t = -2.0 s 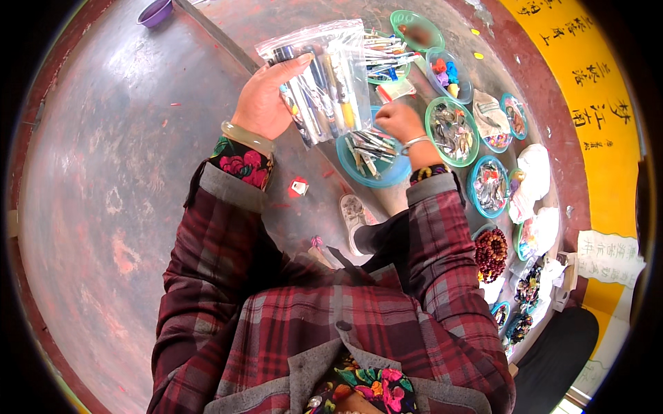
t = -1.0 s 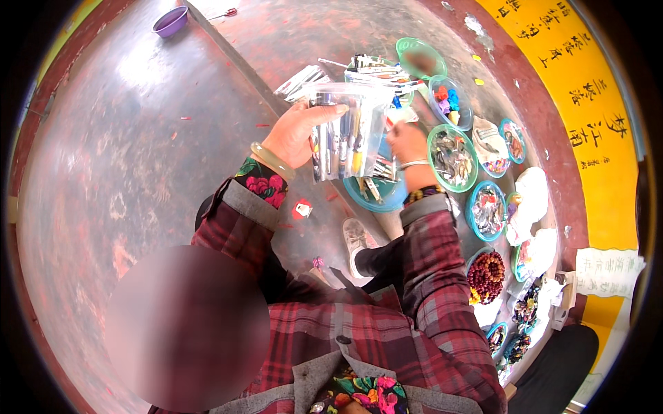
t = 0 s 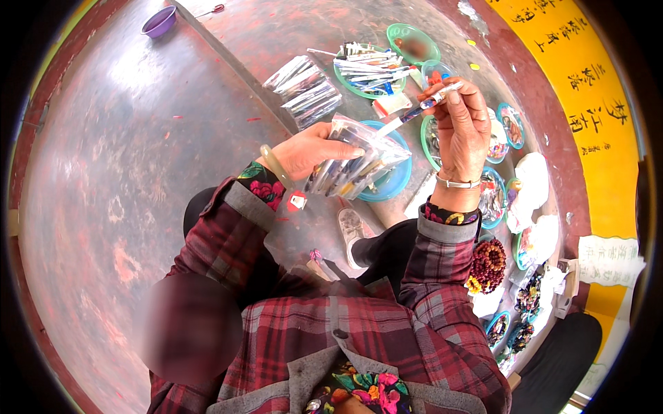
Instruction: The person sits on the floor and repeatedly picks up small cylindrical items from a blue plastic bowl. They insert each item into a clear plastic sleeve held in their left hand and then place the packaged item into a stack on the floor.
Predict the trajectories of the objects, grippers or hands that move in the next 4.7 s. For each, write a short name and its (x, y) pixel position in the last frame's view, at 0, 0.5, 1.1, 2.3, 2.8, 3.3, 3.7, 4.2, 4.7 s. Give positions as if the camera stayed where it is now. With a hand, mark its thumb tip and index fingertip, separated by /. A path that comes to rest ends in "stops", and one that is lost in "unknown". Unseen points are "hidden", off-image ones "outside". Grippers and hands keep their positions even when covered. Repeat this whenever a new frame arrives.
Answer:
clear zip bag of pens: (355, 159) (356, 156) (354, 155) (350, 148) (346, 139) (339, 125) (337, 130) (337, 131) (306, 110)
white and navy pen: (418, 110) (407, 113) (399, 121) hidden hidden hidden hidden hidden hidden
left hand: (357, 151)/(369, 141) (356, 147)/(371, 136) (354, 141)/(369, 132) (349, 130)/(363, 122) (335, 110)/(351, 103) (325, 101)/(338, 87) (327, 101)/(340, 89) (323, 97)/(337, 87) (300, 84)/(308, 73)
right hand: (454, 93)/(447, 83) (436, 94)/(430, 88) (419, 98)/(415, 92) (386, 120)/(384, 112) (397, 107)/(388, 90) (359, 130)/(357, 124) (348, 134)/(344, 117) (345, 132)/(341, 121) (360, 143)/(360, 138)

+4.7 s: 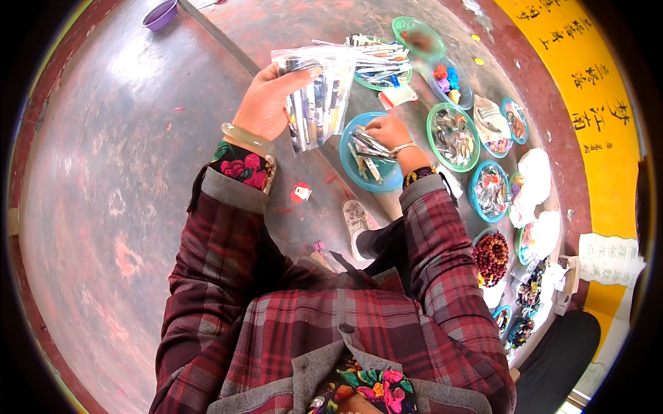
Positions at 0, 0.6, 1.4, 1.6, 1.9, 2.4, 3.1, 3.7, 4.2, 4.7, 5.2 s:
clear zip bag of pens: (316, 97) (321, 101) (351, 124) (358, 153) (363, 164) (362, 153) (361, 156) (356, 155) (356, 156) (355, 155) (356, 145)
black pen: hidden hidden hidden (359, 104) (380, 110) (426, 105) (400, 107) (373, 126) (372, 130) (371, 133) hidden
left hand: (309, 71)/(317, 61) (312, 75)/(322, 65) (352, 114)/(368, 100) (365, 146)/(380, 137) (373, 160)/(384, 152) (371, 145)/(384, 128) (374, 138)/(385, 131) (373, 130)/(382, 126) (373, 132)/(383, 130) (369, 125)/(381, 129) (361, 109)/(375, 114)
right hand: (366, 134)/(366, 129) (362, 145)/(362, 147) (383, 109)/(377, 98) (384, 106)/(371, 95) (384, 105)/(376, 91) (466, 88)/(462, 74) (423, 90)/(421, 77) (391, 106)/(395, 95) (393, 107)/(394, 97) (394, 107)/(395, 98) (387, 111)/(388, 104)

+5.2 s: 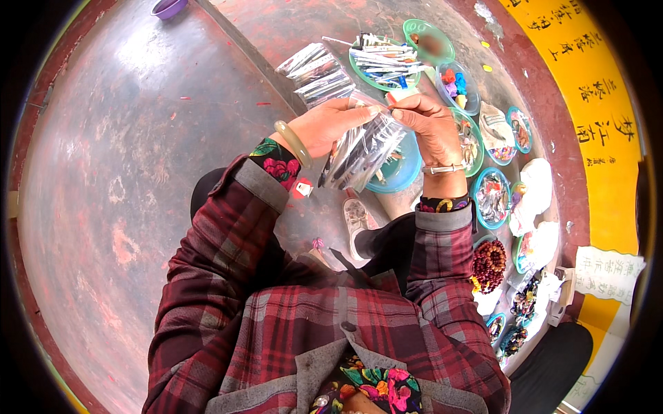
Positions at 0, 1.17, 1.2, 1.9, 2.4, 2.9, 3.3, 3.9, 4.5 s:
clear zip bag of pens: (364, 145) (378, 120) (378, 119) (371, 113) (365, 113) (343, 100) (340, 99) (349, 114) (362, 137)
white pen with orange grip: hidden hidden hidden hidden hidden hidden hidden (428, 99) (447, 96)
left hand: (371, 109)/(385, 115) (366, 93)/(379, 83) (369, 97)/(381, 83) (371, 105)/(377, 83) (363, 103)/(373, 89) (346, 86)/(355, 76) (334, 79)/(344, 69) (348, 100)/(361, 90) (366, 127)/(376, 118)
right hand: (397, 113)/(398, 106) (414, 94)/(413, 87) (416, 94)/(415, 87) (416, 91)/(409, 83) (382, 108)/(382, 90) (374, 141)/(376, 139) (368, 155)/(367, 151) (440, 93)/(438, 92) (484, 99)/(481, 90)

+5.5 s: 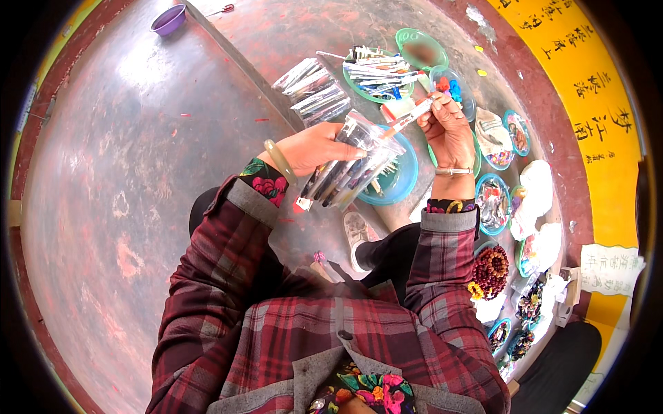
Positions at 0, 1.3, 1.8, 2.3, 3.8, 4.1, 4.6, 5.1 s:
clear zip bag of pens: (350, 162) (347, 150) (347, 149) (321, 113) (337, 129) (341, 143) (349, 150) (349, 159)
white pen with tan grip: hidden hidden hidden hidden (432, 94) (444, 101) (442, 109) (422, 111)
left hand: (361, 152)/(372, 142) (356, 129)/(367, 124) (356, 129)/(367, 123) (321, 90)/(333, 84) (339, 111)/(351, 105) (347, 129)/(360, 122) (348, 136)/(361, 131) (354, 144)/(366, 139)
right hand: (439, 102)/(434, 97) (389, 113)/(380, 111) (382, 120)/(375, 116) (367, 145)/(372, 143) (426, 101)/(419, 99) (448, 99)/(444, 93) (468, 97)/(455, 86) (460, 96)/(443, 87)

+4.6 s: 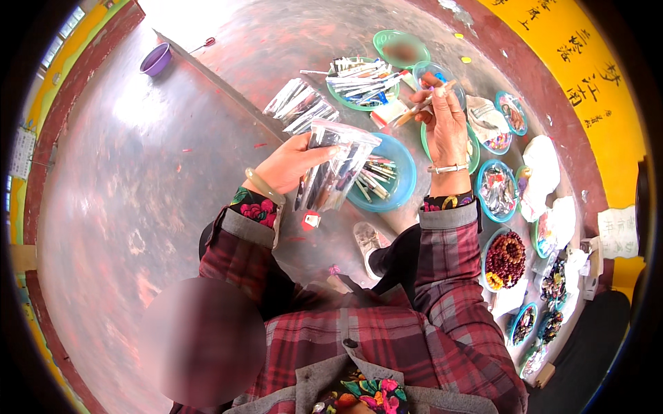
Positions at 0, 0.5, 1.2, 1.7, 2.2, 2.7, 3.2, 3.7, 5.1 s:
clear zip bag of pens: (336, 165) (337, 173) (336, 175) (333, 173) (333, 170) (332, 165) (332, 162) (330, 157) (348, 144)
white pen with tan grip: (420, 107) (399, 113) (386, 120) (384, 123) (377, 130) hidden hidden hidden hidden
left hand: (332, 151)/(344, 144) (338, 159)/(350, 151) (337, 159)/(350, 150) (334, 154)/(346, 146) (330, 149)/(343, 141) (329, 144)/(341, 134) (327, 140)/(338, 132) (321, 132)/(332, 123) (349, 147)/(352, 118)
right hand: (441, 89)/(428, 80) (433, 90)/(415, 85) (409, 94)/(392, 94) (404, 96)/(388, 96) (396, 106)/(386, 100) (368, 128)/(367, 120) (370, 122)/(365, 122) (368, 120)/(363, 113) (387, 99)/(376, 93)

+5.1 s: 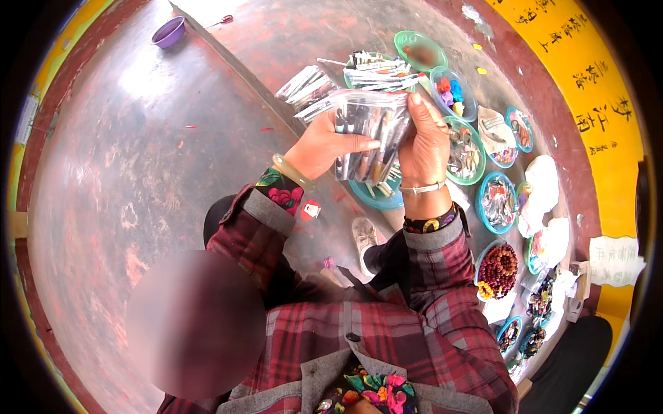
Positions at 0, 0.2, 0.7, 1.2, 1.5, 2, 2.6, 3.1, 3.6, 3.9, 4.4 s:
clear zip bag of pens: (371, 137) (367, 134) (329, 107) (330, 115) (338, 117) (352, 138) (364, 167) (365, 171) (363, 176) (364, 174) (358, 166)
slim white pen: hidden hidden hidden hidden hidden (420, 111) (420, 113) (408, 114) (403, 118) (395, 121) hidden
left hand: (371, 140)/(376, 111) (368, 133)/(370, 105) (322, 98)/(328, 84) (321, 101)/(327, 87) (331, 104)/(337, 89) (353, 129)/(360, 113) (372, 162)/(379, 150) (373, 166)/(380, 155) (374, 170)/(382, 158) (374, 152)/(381, 154) (367, 139)/(376, 142)
right hand: (416, 98)/(405, 91) (415, 97)/(400, 92) (367, 170)/(370, 168) (368, 182)/(372, 180) (373, 173)/(374, 167) (427, 105)/(418, 96) (431, 103)/(450, 84) (417, 104)/(432, 82) (409, 107)/(423, 83) (399, 112)/(410, 87) (379, 121)/(381, 102)

